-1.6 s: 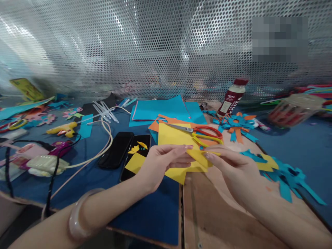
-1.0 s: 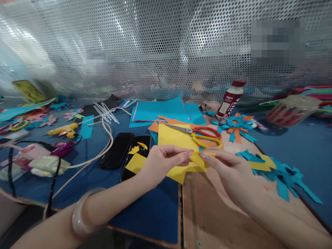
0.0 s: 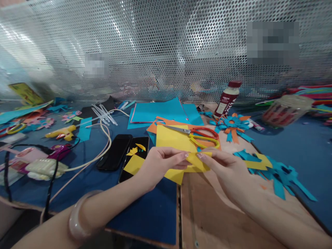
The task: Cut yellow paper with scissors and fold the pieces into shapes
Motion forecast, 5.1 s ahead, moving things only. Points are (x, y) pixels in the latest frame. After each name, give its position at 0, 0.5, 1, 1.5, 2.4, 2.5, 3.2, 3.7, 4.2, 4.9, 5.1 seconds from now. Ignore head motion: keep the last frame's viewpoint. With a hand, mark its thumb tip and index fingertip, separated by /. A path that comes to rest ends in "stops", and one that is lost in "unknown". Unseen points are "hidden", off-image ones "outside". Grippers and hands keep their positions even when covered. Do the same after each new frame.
small folded yellow paper piece: (196, 161) (194, 161) (192, 162) (195, 160) (197, 152) (197, 151) (200, 155) (199, 156) (194, 156) (192, 154) (187, 147)
left hand: (188, 154)/(191, 154) (188, 156)/(186, 157) (187, 157)/(186, 160) (188, 157)/(186, 159) (192, 154)/(192, 160) (192, 154)/(192, 159) (192, 158)/(192, 165) (192, 158)/(191, 158) (192, 157)/(191, 157) (185, 153)/(184, 154) (178, 147)/(177, 149)
right hand: (197, 154)/(195, 157) (200, 154)/(197, 158) (196, 156)/(195, 161) (198, 154)/(195, 157) (185, 164)/(182, 170) (185, 165)/(184, 172) (189, 164)/(191, 181) (195, 164)/(190, 163) (201, 153)/(203, 173) (217, 145)/(207, 158) (233, 132)/(219, 140)

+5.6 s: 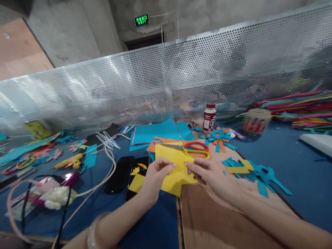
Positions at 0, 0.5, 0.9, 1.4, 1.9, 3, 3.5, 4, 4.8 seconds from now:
small folded yellow paper piece: (179, 164) (180, 165) (180, 164) (181, 165) (181, 167) (180, 169) (181, 174) (181, 174) (179, 169)
left hand: (174, 165)/(172, 167) (178, 164)/(174, 167) (178, 165)/(176, 167) (176, 166)/(178, 163) (177, 166)/(179, 163) (178, 169)/(178, 161) (182, 173)/(183, 172) (180, 171)/(181, 172) (176, 164)/(175, 164)
right hand: (186, 162)/(191, 174) (185, 164)/(185, 170) (185, 166)/(182, 172) (188, 166)/(183, 164) (190, 165)/(186, 163) (186, 166)/(185, 167) (185, 171)/(186, 175) (185, 170)/(187, 174) (185, 178)/(182, 163)

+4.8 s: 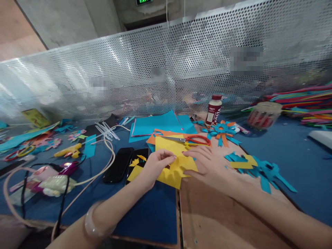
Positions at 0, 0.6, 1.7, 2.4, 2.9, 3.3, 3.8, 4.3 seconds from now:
left hand: (177, 157)/(176, 157) (183, 165)/(182, 151) (181, 163)/(181, 157) (181, 162)/(182, 160) (181, 161)/(181, 162) stops
right hand: (186, 171)/(183, 156) (191, 157)/(192, 165) (189, 163)/(186, 158) (191, 162)/(188, 160) (191, 162)/(189, 160) (189, 160)/(186, 160) (189, 160)/(187, 161) (189, 163)/(186, 162)

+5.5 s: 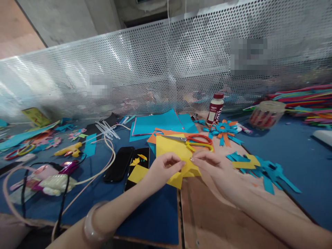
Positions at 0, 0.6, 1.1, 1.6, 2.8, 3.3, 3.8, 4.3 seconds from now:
small folded yellow paper piece: (187, 164) (187, 169) (189, 163) (186, 164) (171, 154) (172, 159) (177, 169) (180, 171)
scissors with red and yellow handles: (186, 140) (186, 140) (186, 140) (186, 140) (185, 139) (163, 139) (172, 144) (175, 146)
left hand: (186, 164)/(183, 167) (190, 173)/(185, 175) (186, 166)/(180, 167) (187, 169)/(181, 172) (176, 152)/(176, 147) (180, 156)/(184, 154) (181, 177)/(193, 164) (179, 182)/(198, 168)
right hand: (194, 158)/(193, 163) (190, 161)/(189, 166) (193, 153)/(189, 149) (192, 158)/(192, 141) (195, 142)/(199, 139) (181, 149)/(182, 150) (197, 148)/(193, 151) (201, 143)/(194, 143)

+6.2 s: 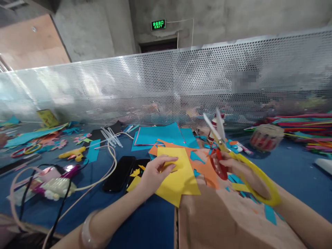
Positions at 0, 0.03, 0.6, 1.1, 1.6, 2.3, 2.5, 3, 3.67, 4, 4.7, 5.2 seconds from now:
scissors with red and yellow handles: (222, 143) (220, 148) (212, 182) (207, 184) (205, 183) (203, 182) (204, 183) (203, 183) (203, 183) (203, 183) (207, 184) (206, 184)
left hand: (174, 165)/(177, 160) (174, 165)/(176, 159) (170, 164)/(173, 150) (176, 171)/(179, 157) (179, 174)/(181, 157) (179, 174)/(182, 158) (179, 173)/(181, 158) (178, 174)/(180, 158) (177, 175)/(180, 158) (177, 174)/(179, 154) (178, 166)/(172, 166) (177, 167)/(173, 173)
right hand: (218, 162)/(215, 166) (218, 162)/(215, 166) (193, 166)/(190, 165) (206, 182)/(204, 190) (210, 192)/(204, 193) (208, 191)/(202, 194) (206, 189)/(205, 197) (206, 199)/(202, 197) (208, 197)/(211, 203) (209, 197)/(212, 204) (196, 168)/(194, 163) (194, 163)/(194, 164)

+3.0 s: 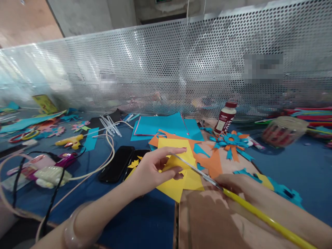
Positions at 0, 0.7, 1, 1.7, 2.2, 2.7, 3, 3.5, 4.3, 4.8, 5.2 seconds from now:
small folded yellow paper piece: (179, 161) (179, 161) (178, 161) (174, 158) stops
left hand: (181, 171)/(185, 152) (180, 171)/(184, 151) (180, 171)/(183, 147) (181, 161)/(174, 160) (181, 162)/(176, 169) (180, 160)/(178, 169) (180, 161)/(176, 171) (179, 161)/(175, 172) (179, 162)/(176, 175) stops
right hand: (213, 200)/(207, 195) (214, 197)/(217, 203) (216, 197)/(219, 204) (200, 162)/(198, 156) (198, 157)/(198, 157) (204, 176)/(203, 174) (209, 185)/(216, 196) (219, 197)/(226, 208) (220, 197)/(226, 208) (220, 196)/(227, 208) (224, 197)/(232, 207)

